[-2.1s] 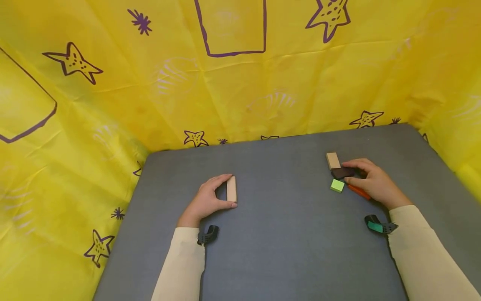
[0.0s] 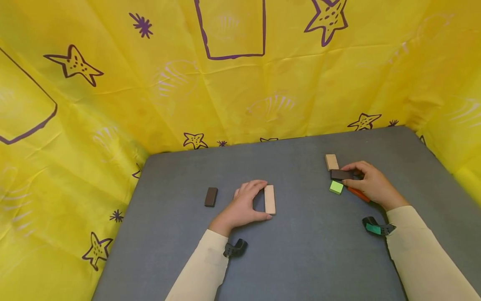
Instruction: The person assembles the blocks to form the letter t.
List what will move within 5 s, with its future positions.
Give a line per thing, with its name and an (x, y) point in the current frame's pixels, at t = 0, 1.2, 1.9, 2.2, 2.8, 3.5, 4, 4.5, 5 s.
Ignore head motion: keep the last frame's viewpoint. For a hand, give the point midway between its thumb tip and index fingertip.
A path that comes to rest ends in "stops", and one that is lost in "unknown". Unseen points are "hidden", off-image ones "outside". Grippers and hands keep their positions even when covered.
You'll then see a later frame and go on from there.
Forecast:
dark brown block: (342, 175) (338, 169) (311, 177) (305, 180) (293, 181) (278, 178) stops
right hand: (340, 177) (339, 172) (311, 181) (305, 183) (292, 183) (279, 179) stops

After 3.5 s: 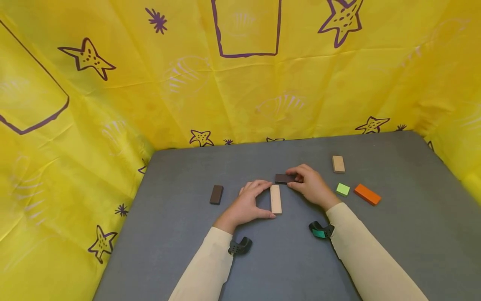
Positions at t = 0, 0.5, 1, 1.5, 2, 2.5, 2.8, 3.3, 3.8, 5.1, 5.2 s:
dark brown block: (216, 195) (216, 195) (216, 195) (216, 195) (216, 195) (216, 195) (216, 195) (216, 196) (207, 196) (214, 189) (216, 188)
left hand: (272, 200) (272, 200) (272, 199) (272, 197) (258, 181) (226, 168) (214, 168) (217, 179) (202, 192) (214, 189) (216, 189)

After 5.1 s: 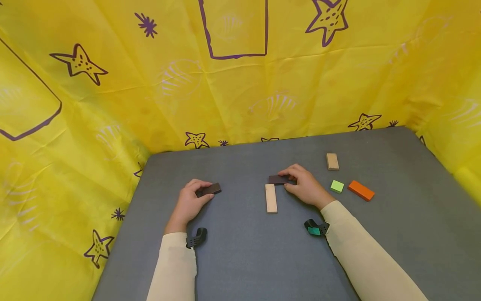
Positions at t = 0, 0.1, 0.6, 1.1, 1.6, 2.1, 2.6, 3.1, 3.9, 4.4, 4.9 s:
dark brown block: (210, 190) (211, 189) (223, 185) (238, 183) (249, 179) (257, 179) (259, 180) stops
left hand: (209, 190) (211, 190) (224, 186) (239, 183) (249, 180) (255, 180) (255, 180) (255, 180) (258, 181) (268, 183) (271, 183)
right hand: (279, 180) (279, 180) (280, 180) (280, 180) (280, 180) (279, 180) (279, 180) (279, 180) (279, 179) (281, 177) (286, 172)

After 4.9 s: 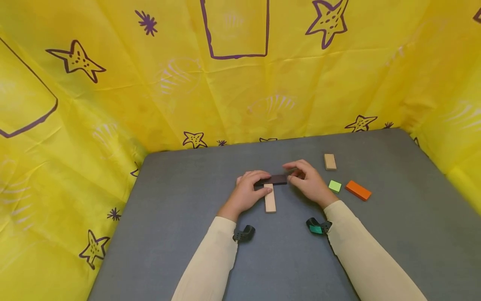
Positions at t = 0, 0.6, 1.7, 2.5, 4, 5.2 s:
short light wooden block: (330, 161) (330, 161) (330, 161) (330, 161) (329, 160) (295, 160)
left hand: (270, 183) (269, 183) (269, 185) (267, 187) (263, 186) (270, 194)
right hand: (285, 172) (307, 159) (331, 155) (328, 160) (328, 159) (294, 161)

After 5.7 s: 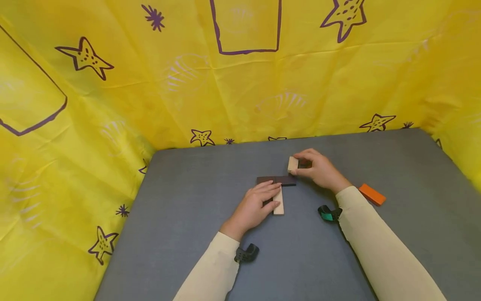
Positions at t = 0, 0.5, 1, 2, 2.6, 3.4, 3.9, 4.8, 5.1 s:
short light wooden block: (293, 165) (281, 166) (281, 166) (276, 168) stops
right hand: (291, 164) (281, 164) (283, 164) (278, 165) (277, 166) (277, 166) (278, 165) (288, 157) (301, 150)

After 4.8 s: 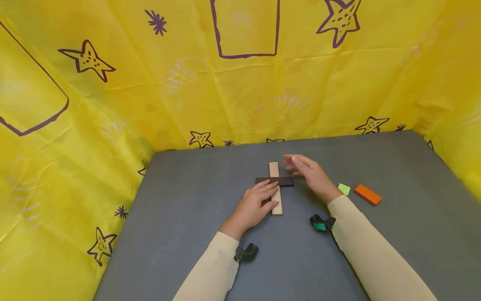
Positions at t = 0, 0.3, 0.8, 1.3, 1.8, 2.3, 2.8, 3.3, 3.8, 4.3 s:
small lime green block: (344, 189) (344, 189) (344, 189) (344, 189) (344, 189) (344, 189) (345, 189) (345, 185) (343, 182) (335, 181)
right hand: (286, 158) (298, 151) (323, 145) (344, 149) (353, 160) (340, 176) (338, 184) (339, 186) (338, 183) (330, 180)

